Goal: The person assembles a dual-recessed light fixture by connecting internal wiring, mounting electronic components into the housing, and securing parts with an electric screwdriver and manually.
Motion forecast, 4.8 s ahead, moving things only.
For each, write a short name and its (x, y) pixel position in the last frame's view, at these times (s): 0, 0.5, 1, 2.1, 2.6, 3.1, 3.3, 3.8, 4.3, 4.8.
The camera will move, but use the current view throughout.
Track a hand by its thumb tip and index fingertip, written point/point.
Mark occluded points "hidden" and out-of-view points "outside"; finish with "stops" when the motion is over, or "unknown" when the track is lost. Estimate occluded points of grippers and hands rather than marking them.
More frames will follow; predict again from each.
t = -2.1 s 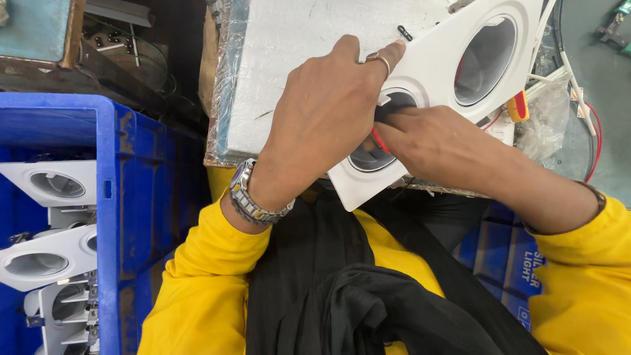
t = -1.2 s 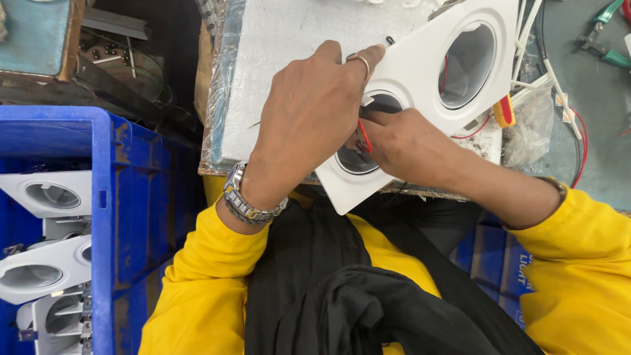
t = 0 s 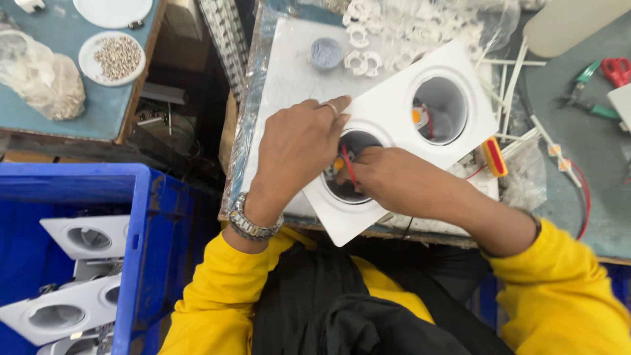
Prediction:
white dual-recessed light fixture: (399, 140) (389, 127) (387, 126) (391, 138) (393, 138) (413, 168) (408, 161) (402, 123) (381, 105) (381, 105)
left hand: (346, 113)/(346, 94) (342, 107)/(324, 94) (339, 109)/(325, 95) (344, 119)/(327, 102) (349, 124)/(329, 103) (368, 158)/(356, 117) (362, 147)/(346, 105) (358, 103)/(335, 96) (343, 225)/(341, 217) (372, 201)/(375, 203)
right hand: (365, 188)/(350, 183) (371, 214)/(374, 213) (381, 245)/(388, 251) (356, 217)/(359, 207) (397, 278)/(396, 273) (375, 235)/(373, 219) (371, 225)/(367, 209) (375, 193)/(366, 192) (370, 204)/(359, 209) (396, 257)/(387, 263)

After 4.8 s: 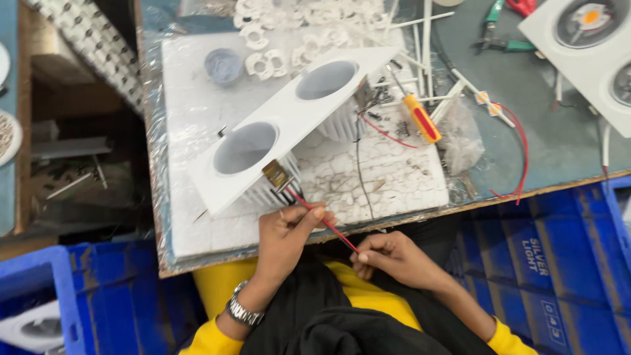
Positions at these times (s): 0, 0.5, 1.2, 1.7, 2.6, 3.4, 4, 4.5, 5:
white wire sleeve: (482, 98) (482, 98) (411, 181) (440, 190) (419, 192) (417, 194) (416, 196) (383, 199) (369, 209)
left hand: (319, 212)/(324, 211) (312, 217)/(322, 216) (330, 189)/(331, 190) (332, 188)/(331, 180) (334, 189)/(334, 183) (333, 191)/(333, 186) (335, 189)/(335, 186) (334, 188)/(343, 180) (296, 178)/(318, 171)
right hand: (360, 256)/(354, 263) (498, 86)/(499, 79) (397, 184)/(398, 173) (422, 191)/(422, 180) (397, 197)/(396, 187) (399, 195)/(396, 186) (398, 196)/(393, 190) (353, 193)/(350, 181) (349, 194)/(351, 186)

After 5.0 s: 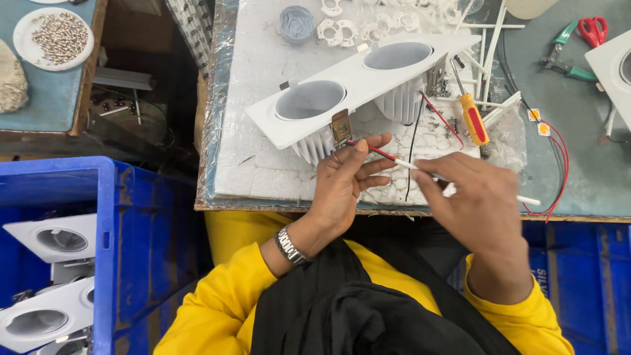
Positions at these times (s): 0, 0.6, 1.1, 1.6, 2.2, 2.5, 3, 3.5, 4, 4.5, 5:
white dual-recessed light fixture: (357, 84) (357, 84) (372, 79) (396, 86) (391, 86) (385, 79) (399, 82) (402, 79) (404, 82) (405, 119) (405, 120)
white wire sleeve: (463, 181) (395, 183) (404, 196) (404, 196) (404, 196) (405, 190) (424, 178) (417, 171) (412, 166) (385, 204) (390, 215)
left hand: (359, 144)/(380, 144) (299, 126)/(284, 93) (334, 128)/(330, 114) (373, 155)/(373, 129) (349, 121)/(349, 102) (357, 123)/(354, 106) (410, 136)/(392, 111) (409, 134)/(390, 107) (399, 157)/(388, 121) (372, 212)/(358, 177) (333, 149)/(316, 154)
right hand: (415, 172)/(418, 165) (358, 152)/(361, 147) (332, 173)/(361, 110) (329, 148)/(353, 109) (340, 149)/(346, 112) (390, 166)/(375, 151) (407, 159)/(410, 148) (410, 144)/(416, 148) (401, 170)/(404, 166) (377, 200)/(372, 208) (371, 197)/(366, 211)

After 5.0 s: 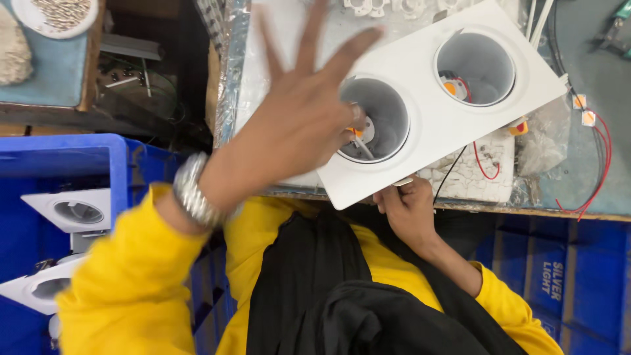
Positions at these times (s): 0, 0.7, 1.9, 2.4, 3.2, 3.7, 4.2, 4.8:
white dual-recessed light fixture: (424, 99) (410, 103) (403, 114) (400, 109) (371, 95) (373, 123) (381, 101) (393, 71)
white wire sleeve: (407, 199) (415, 215) (390, 219) (359, 154) stops
left hand: (347, 128)/(328, 133) (343, 141)/(347, 144) (366, 156)/(357, 149) (383, 86)/(396, 84) (452, 22)/(407, 23) (501, 81)/(487, 17) unknown
right hand: (384, 181)/(378, 196) (438, 255)/(435, 265) (406, 259)/(419, 260) (453, 217)/(452, 208) (465, 121)/(449, 111) (426, 200)/(423, 188) (429, 159)/(422, 161) (433, 230)/(427, 231)

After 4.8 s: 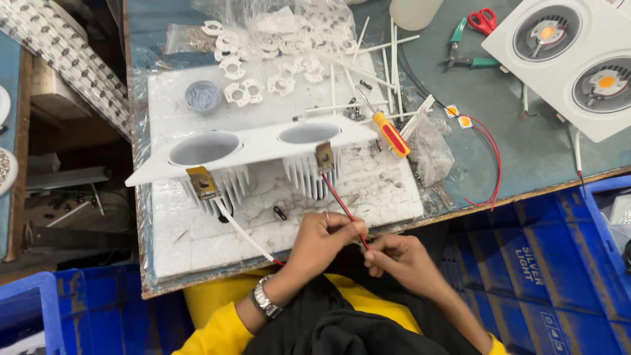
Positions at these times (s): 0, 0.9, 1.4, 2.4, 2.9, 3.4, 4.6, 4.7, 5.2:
white dual-recessed light fixture: (261, 148) (261, 148) (261, 148) (261, 148) (261, 148) (261, 148) (261, 168) (269, 170) (262, 190)
white wire sleeve: (357, 71) (340, 45) (403, 176) (386, 206) (414, 206) (390, 188) (377, 240) (374, 251) (359, 259)
left hand: (359, 226)/(361, 231) (365, 231)/(366, 227) (353, 203)/(352, 204) (358, 200)/(358, 192) (338, 173)/(373, 168) (337, 194)/(377, 193) (305, 150)/(312, 88) (310, 161)/(308, 103) (319, 142)/(299, 99)
right hand: (370, 253)/(368, 255) (343, 50)/(342, 44) (406, 181)/(398, 167) (385, 209)/(382, 199) (407, 207)/(407, 197) (334, 188)/(338, 182) (342, 200)/(347, 214) (344, 211)/(336, 219) (344, 227)/(338, 228)

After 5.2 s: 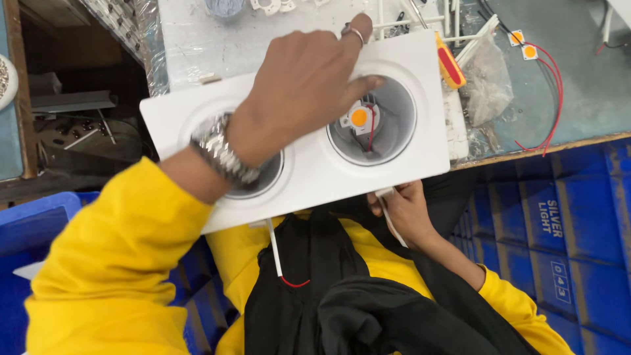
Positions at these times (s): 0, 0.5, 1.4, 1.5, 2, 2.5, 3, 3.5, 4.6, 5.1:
white dual-recessed light fixture: (304, 143) (298, 156) (301, 149) (304, 143) (292, 134) (291, 131) (299, 133) (305, 134) (296, 137) (298, 139)
white wire sleeve: (392, 223) (389, 228) (392, 219) (391, 215) (385, 206) (399, 207) (390, 216) stops
left hand: (375, 86)/(355, 23) (373, 103)/(354, 48) (372, 109)/(381, 54) (370, 123)/(395, 98) (360, 118)/(353, 119) (354, 118)/(350, 119) (354, 117)/(358, 115) (264, 237)/(230, 161) (246, 227)/(236, 172) (255, 229)/(229, 188)
right hand: (378, 187)/(373, 188) (372, 204)/(370, 200) (379, 187)/(374, 191) (378, 180)/(373, 186) (395, 220)/(384, 220) (438, 263)/(446, 269) (455, 188)/(445, 166) (359, 123)/(330, 79) (270, 170)/(263, 153) (289, 200)/(258, 140)

